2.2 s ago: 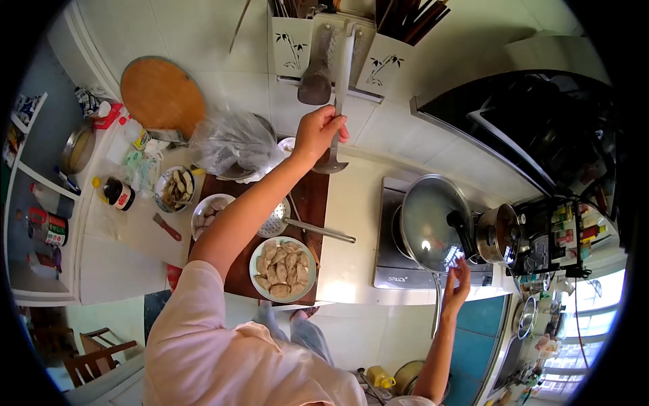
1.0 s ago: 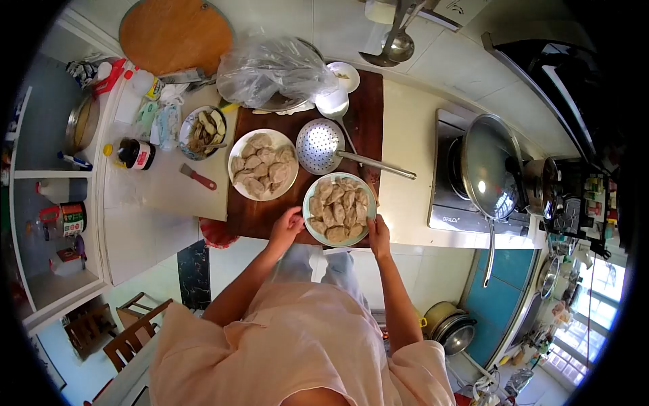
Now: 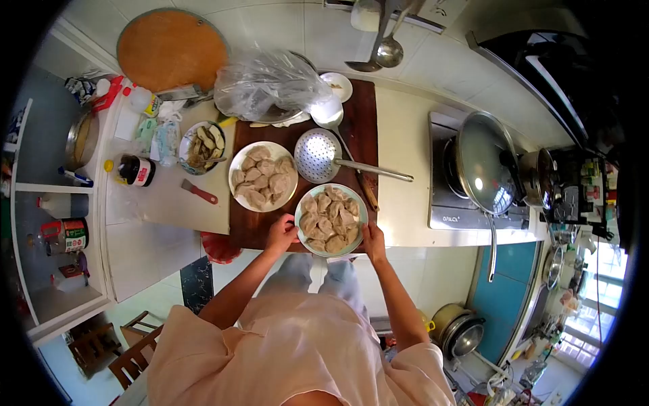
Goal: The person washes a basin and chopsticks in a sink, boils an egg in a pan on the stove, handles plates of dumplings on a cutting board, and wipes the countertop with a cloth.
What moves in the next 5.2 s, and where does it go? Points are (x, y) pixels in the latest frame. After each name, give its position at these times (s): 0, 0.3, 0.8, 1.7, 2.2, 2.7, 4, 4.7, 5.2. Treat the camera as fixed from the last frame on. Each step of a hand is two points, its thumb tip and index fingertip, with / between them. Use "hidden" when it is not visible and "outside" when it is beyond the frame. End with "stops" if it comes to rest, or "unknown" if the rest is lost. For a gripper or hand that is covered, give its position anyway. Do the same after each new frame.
pale green plate of dumplings: (331, 219) (330, 213) (330, 213) (330, 213) (330, 213) (330, 213) (333, 213) (350, 224) (347, 208)
white plate of dumplings: (263, 176) (263, 176) (251, 191) (320, 229) (263, 204) (257, 187) (259, 181) stops
left hand: (298, 227)/(297, 220) (279, 221)/(277, 215) (248, 219)/(242, 208) (290, 237)/(294, 224) (239, 213)/(244, 202) (232, 196)/(237, 187) (295, 232)/(297, 221) (313, 224)/(315, 216) (309, 211)/(309, 202)
right hand: (364, 224)/(362, 223) (371, 191)/(372, 182) (326, 200)/(326, 194) (364, 224)/(359, 232) (307, 207)/(309, 213) (296, 199)/(298, 207) (371, 221)/(371, 224) (379, 242)/(374, 246) (378, 228)/(374, 233)

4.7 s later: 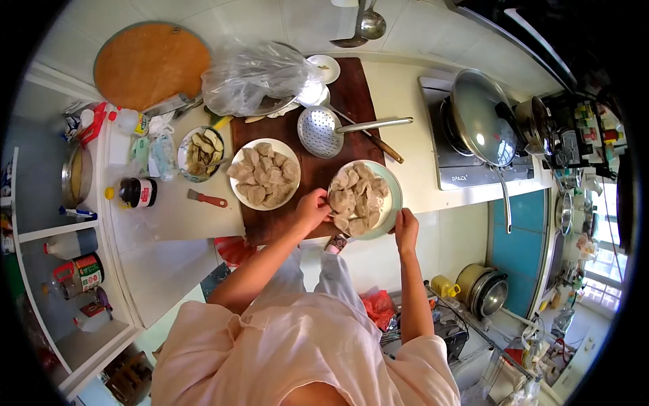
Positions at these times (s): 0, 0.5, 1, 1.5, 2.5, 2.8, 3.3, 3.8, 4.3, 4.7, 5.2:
pale green plate of dumplings: (365, 199) (360, 183) (366, 191) (355, 191) stops
perforated steel skimmer: (339, 130) (339, 130) (339, 130) (339, 130) (341, 118) (373, 68) (376, 27) (378, 26) (375, 23) (371, 30) (371, 30)
steel spatula with wooden handle: (355, 124) (355, 124) (355, 124) (355, 124) (355, 124) (355, 124) (355, 124) (355, 124) (355, 124) (362, 129) (376, 111)
left hand: (329, 205)/(329, 197) (322, 193)/(320, 184) (333, 197)/(330, 191) (321, 200)/(320, 193) (367, 119)/(365, 114) (384, 43)/(384, 53) outside outside (376, 29)/(366, 19) (303, 132)/(301, 121) (317, 172)/(313, 160)
right hand: (397, 211)/(392, 216) (393, 198)/(390, 203) (398, 203)/(395, 209) (389, 204)/(386, 208) (415, 179)/(413, 175) (410, 174)/(407, 172) (413, 181)/(409, 178) (411, 180)/(408, 176) (400, 156)/(405, 147) (397, 164)/(403, 164) (397, 153)/(404, 155)

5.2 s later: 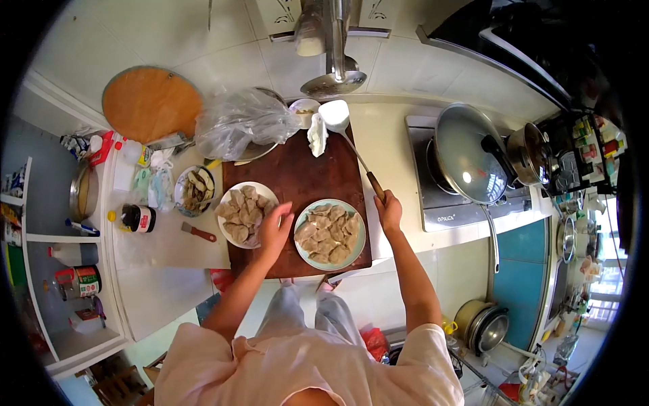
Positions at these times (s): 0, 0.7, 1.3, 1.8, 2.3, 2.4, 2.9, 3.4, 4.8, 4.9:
pale green plate of dumplings: (330, 234) (330, 234) (330, 234) (330, 234) (330, 234) (329, 234) (286, 277) (266, 286) (259, 283) (257, 284)
steel spatula with wooden handle: (357, 154) (376, 153) (359, 142) stops
crumpled white paper towel: (317, 135) (302, 148) (340, 159) (346, 146) (336, 181) (335, 159) (312, 211) (347, 209) (317, 196) (324, 152)
left hand: (291, 216)/(288, 205) (298, 143)/(298, 142) (332, 168)/(336, 158) (301, 189)/(301, 180) (309, 259)/(306, 252) (308, 259)/(305, 251) (263, 300)/(260, 291) (247, 309)/(243, 298) (239, 305)/(237, 296) (238, 305)/(235, 297)
right hand: (376, 197)/(383, 199) (393, 198)/(399, 201) (364, 173)/(364, 160) (351, 148)/(349, 138) (347, 192)/(336, 182) (341, 165)/(336, 153) (328, 222)/(312, 216) (355, 225)/(346, 214) (330, 199)/(331, 200) (334, 155)/(337, 153)

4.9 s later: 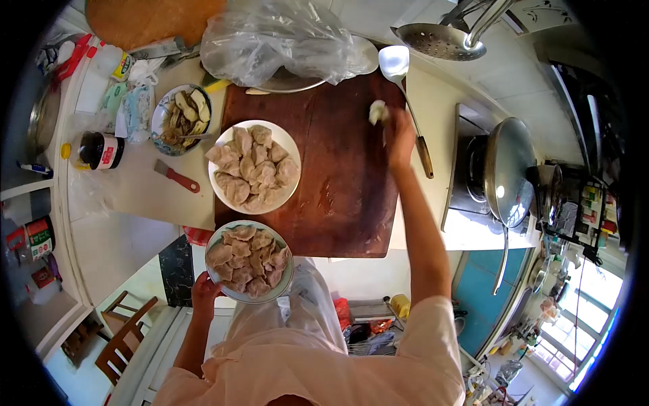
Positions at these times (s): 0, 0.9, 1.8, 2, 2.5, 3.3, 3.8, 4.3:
pale green plate of dumplings: (249, 261) (267, 222) (365, 155) stops
crumpled white paper towel: (378, 112) hidden (359, 248) (354, 251) (362, 253) (447, 240) (458, 176) (436, 211)
left hand: (220, 283)/(217, 271) (221, 250)/(220, 230) (338, 178)/(332, 169) (343, 231)/(340, 215) (346, 254)/(349, 245) (375, 266)/(379, 261) (387, 265)/(390, 261) (388, 271)/(390, 268)
right hand: (388, 120)/(393, 119) (296, 226)/(295, 216) (368, 251)/(367, 246) (364, 252)/(365, 248) (370, 263)/(375, 255) (441, 245)/(442, 243) (455, 187)/(455, 185) (429, 224)/(436, 213)

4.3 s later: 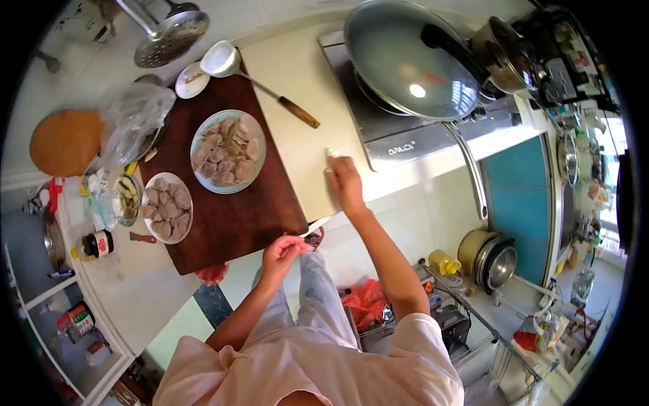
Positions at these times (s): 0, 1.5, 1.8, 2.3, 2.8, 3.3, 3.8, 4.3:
crumpled white paper towel: (332, 156) (462, 191) (468, 207) (416, 251) (206, 299) hidden hidden hidden
left hand: (299, 246)/(302, 241) (404, 229)/(406, 222) (463, 231)/(465, 205) (415, 257)/(417, 245) (201, 297)/(197, 294) (230, 285)/(231, 285) (245, 220)/(257, 213) (265, 225)/(272, 218)
right hand: (333, 174)/(332, 159) (464, 195)/(464, 190) (472, 205)/(472, 202) (424, 249)/(415, 248) (321, 288)/(319, 287) (351, 322)/(349, 316) (430, 322)/(427, 316) (494, 283)/(490, 280)

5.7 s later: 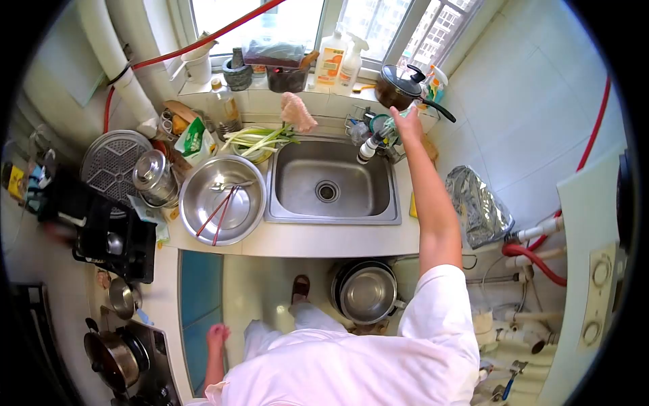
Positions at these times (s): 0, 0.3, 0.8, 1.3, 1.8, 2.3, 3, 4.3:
green dishcloth: (391, 126) (406, 131) (393, 236) (289, 243) (247, 249) (364, 218) (316, 240) (168, 308)
left hand: (222, 326)/(223, 325) (264, 266)/(265, 264) (289, 266)/(291, 262) (285, 276)/(288, 274) (254, 283)/(255, 280) (246, 292)/(247, 290) (252, 285)/(254, 284) (204, 373)/(204, 369)
right hand: (390, 110)/(409, 108) (419, 135)/(420, 132) (393, 233)/(403, 227) (288, 245)/(283, 234) (244, 250)/(241, 242) (358, 225)/(363, 215) (318, 251)/(312, 240) (167, 314)/(158, 310)

